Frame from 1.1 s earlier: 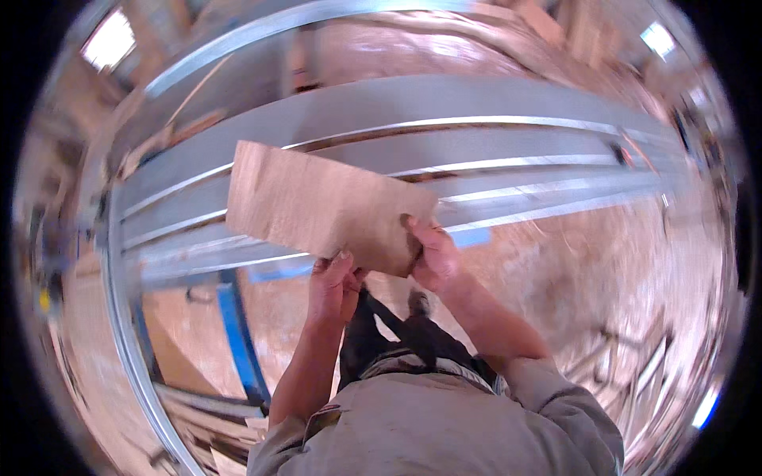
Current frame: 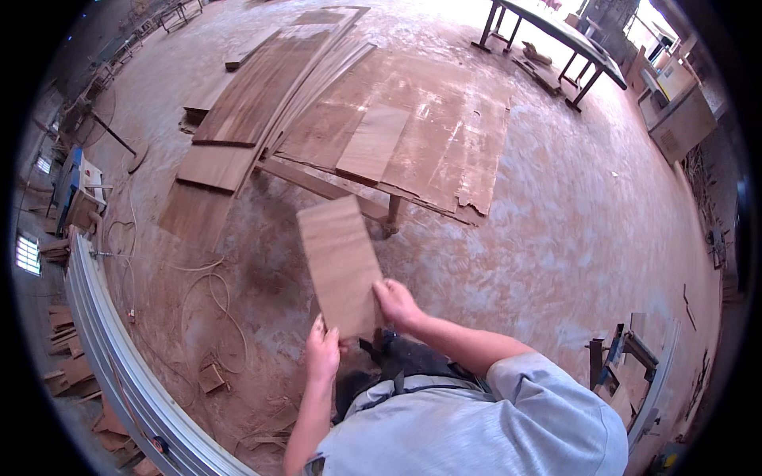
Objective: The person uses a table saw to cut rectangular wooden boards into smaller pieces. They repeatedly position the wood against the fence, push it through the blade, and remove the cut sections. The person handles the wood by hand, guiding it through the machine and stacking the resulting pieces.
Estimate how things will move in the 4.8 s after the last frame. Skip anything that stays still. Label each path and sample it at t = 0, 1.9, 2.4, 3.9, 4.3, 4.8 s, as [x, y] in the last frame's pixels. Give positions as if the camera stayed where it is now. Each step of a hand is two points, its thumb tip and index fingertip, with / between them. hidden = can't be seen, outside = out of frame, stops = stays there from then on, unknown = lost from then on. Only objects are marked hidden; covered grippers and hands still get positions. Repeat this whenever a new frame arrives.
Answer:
narrow rectangular wooden board: [341, 267] [371, 97] [386, 92] [394, 108] [388, 128] [383, 131]
left hand: [333, 329]/[329, 313] [341, 181]/[336, 178] [337, 169]/[336, 171] [352, 136]/[347, 138] [352, 135]/[341, 139] [347, 130]/[337, 136]
right hand: [375, 284]/[371, 295] [383, 170]/[392, 172] [376, 176]/[391, 175] [376, 147]/[382, 152] [367, 150]/[373, 161] [356, 157]/[360, 167]

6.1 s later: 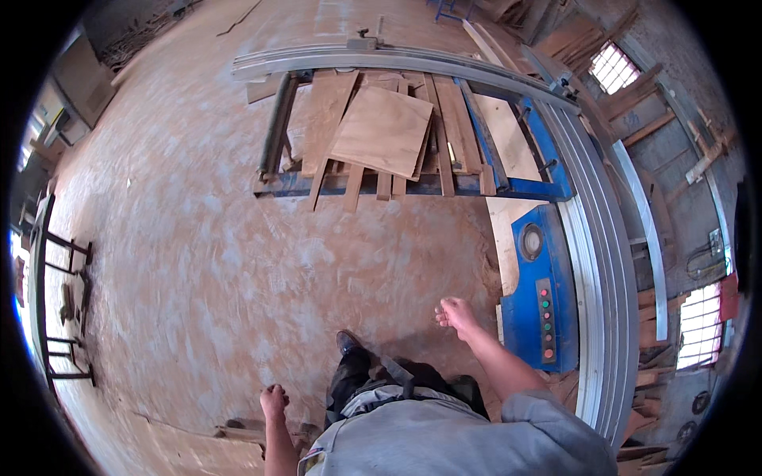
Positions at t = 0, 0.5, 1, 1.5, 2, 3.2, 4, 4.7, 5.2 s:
wide wooden board with dark grain: [381, 131] [381, 131] [383, 127] [386, 134] [403, 161] [275, 250] [258, 287] [319, 226] [422, 220]
left hand: [279, 386]/[283, 388] [325, 204]/[323, 198] [356, 163]/[341, 153] [360, 170]/[352, 167] [375, 189]/[378, 198] [285, 280]/[287, 272] [277, 320]/[280, 310] [303, 271]/[310, 266] [399, 239]/[386, 225]
right hand: [442, 301]/[438, 307] [431, 228]/[429, 226] [427, 156]/[421, 159] [438, 150]/[431, 162] [439, 172]/[437, 186] [354, 240]/[341, 227] [319, 250]/[321, 244] [395, 271]/[386, 261] [475, 267]/[469, 255]

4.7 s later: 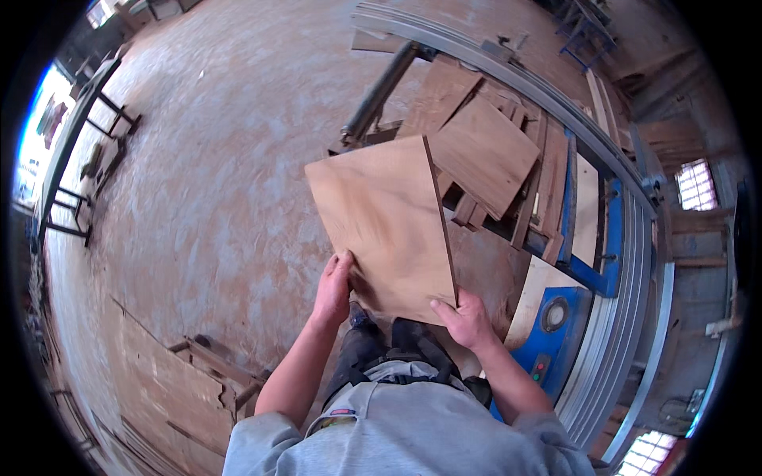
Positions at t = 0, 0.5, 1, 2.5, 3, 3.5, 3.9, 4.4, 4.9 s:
wide wooden board with dark grain: [387, 226] [468, 262] [573, 279] [638, 325] [640, 325] [645, 307] [659, 297] [643, 278] [639, 276]
sliding saw table with blue frame and crosscut fence: [619, 309] [619, 309] [619, 309] [604, 331] [607, 314] [604, 304] [599, 299] [590, 293] [580, 295]
left hand: [348, 253]/[355, 248] [451, 270]/[445, 247] [552, 279]/[546, 270] [559, 270]/[559, 249] [556, 270]/[556, 248] [556, 273]/[551, 255] [556, 272]/[546, 252] stops
right hand: [434, 301]/[430, 287] [499, 324]/[500, 311] [585, 325]/[574, 313] [624, 362]/[623, 351] [632, 363]/[630, 349] [638, 335]/[635, 327] [646, 316]/[645, 313] [637, 308]/[641, 300] [637, 315]/[647, 312]

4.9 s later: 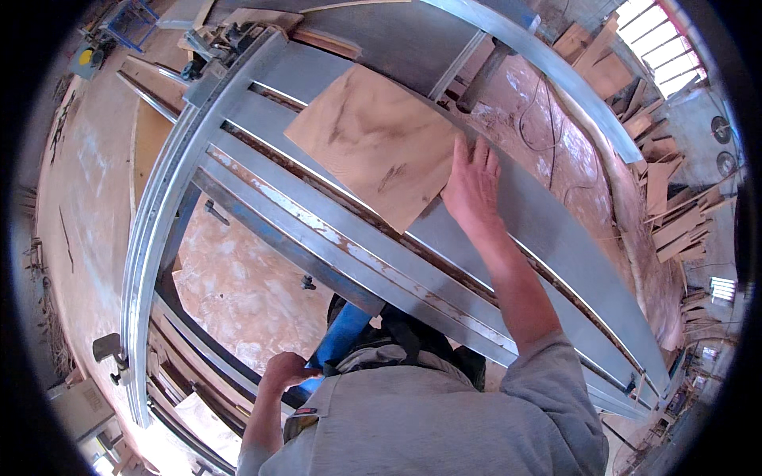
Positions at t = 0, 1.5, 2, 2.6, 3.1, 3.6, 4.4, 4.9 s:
wide wooden board with dark grain: [373, 143] [317, 93] [319, 88] stops
sliding saw table with blue frame and crosscut fence: [381, 250] [340, 206] [337, 204] [337, 204] [337, 204] [329, 204] [327, 200] [321, 204]
left hand: [320, 375]/[299, 373] [187, 179]/[181, 172] [308, 136]/[274, 111] [306, 133]/[274, 110] [221, 126]/[202, 117] [183, 130]/[167, 143] stops
right hand: [456, 170]/[464, 137] [377, 108]/[374, 113] [383, 106]/[380, 111] [344, 109]/[351, 105] [321, 113]/[331, 111] [316, 115]/[326, 113] [312, 115]/[319, 112] [313, 116]/[319, 112]

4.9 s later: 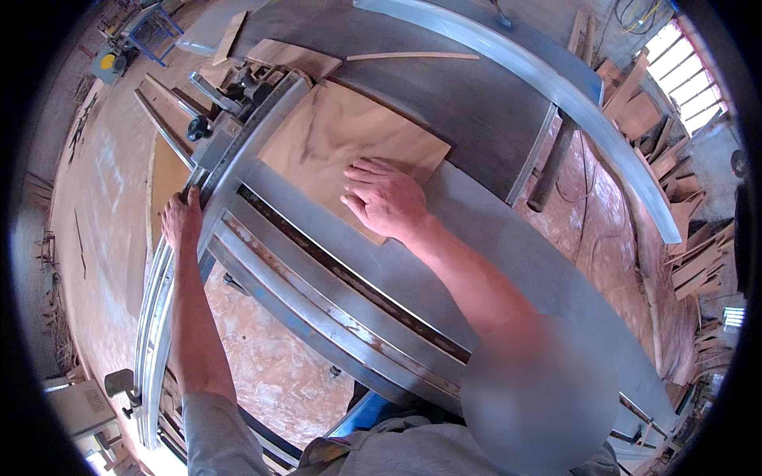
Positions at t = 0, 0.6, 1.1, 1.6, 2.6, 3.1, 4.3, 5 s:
wide wooden board with dark grain: [352, 155] [352, 154] [350, 156] [352, 158] [345, 158] [340, 160] [336, 160] [448, 299]
left hand: [194, 189]/[178, 197] [192, 189]/[175, 196] [191, 188]/[174, 195] [190, 185]/[173, 192] [190, 186]/[177, 195] [307, 206]/[320, 213] [312, 212]/[321, 227] [404, 355]/[410, 346]
right hand: [345, 198]/[352, 190] [344, 198]/[351, 188] [344, 198]/[350, 188] [341, 196]/[348, 190] [342, 193]/[348, 186] [346, 193]/[353, 186] [392, 219]/[395, 212] [498, 343]/[488, 322]

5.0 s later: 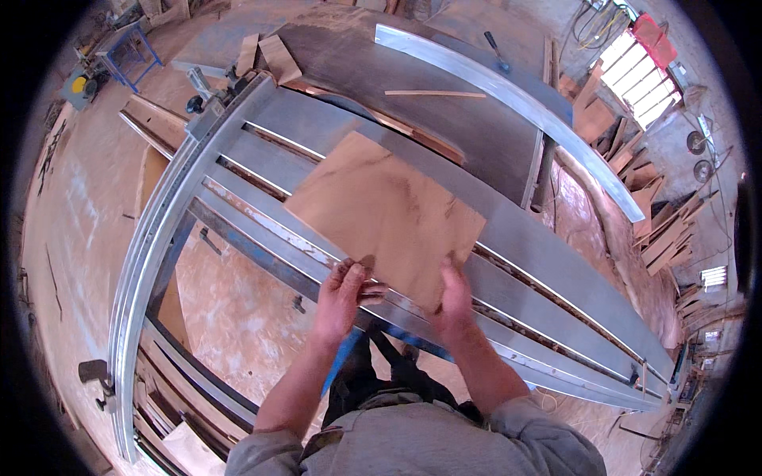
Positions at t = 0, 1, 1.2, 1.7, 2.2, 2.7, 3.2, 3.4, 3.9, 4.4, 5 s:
wide wooden board with dark grain: [387, 217] [474, 179] [461, 189] [438, 185] [442, 192] [442, 200] [438, 193] [431, 175] [362, 123] [326, 116] [327, 117]
sliding saw table with blue frame and crosscut fence: [369, 238] [374, 242] [373, 246] [364, 249] [349, 235] [349, 235] [349, 235] [349, 265] [320, 244] [311, 248] [312, 246]
metal flip stop: [200, 84] [200, 84] [200, 84] [200, 84] [200, 84] [191, 54] [239, 95] stops
left hand: [354, 268]/[360, 265] [323, 375]/[306, 369] [323, 376]/[307, 371] [325, 381]/[307, 375] [187, 119]/[190, 123] [206, 56]/[195, 66] [213, 141]/[207, 134] [164, 180]/[160, 184] [172, 176]/[164, 187] stops
right hand: [442, 257]/[432, 247] [521, 207]/[512, 199] [512, 217]/[502, 209] [495, 213]/[481, 208] [501, 222]/[488, 221] [503, 228]/[491, 228] [504, 224]/[491, 222] [501, 206]/[490, 205] [410, 143]/[405, 140] [360, 132]/[356, 139] [356, 132]/[382, 145]

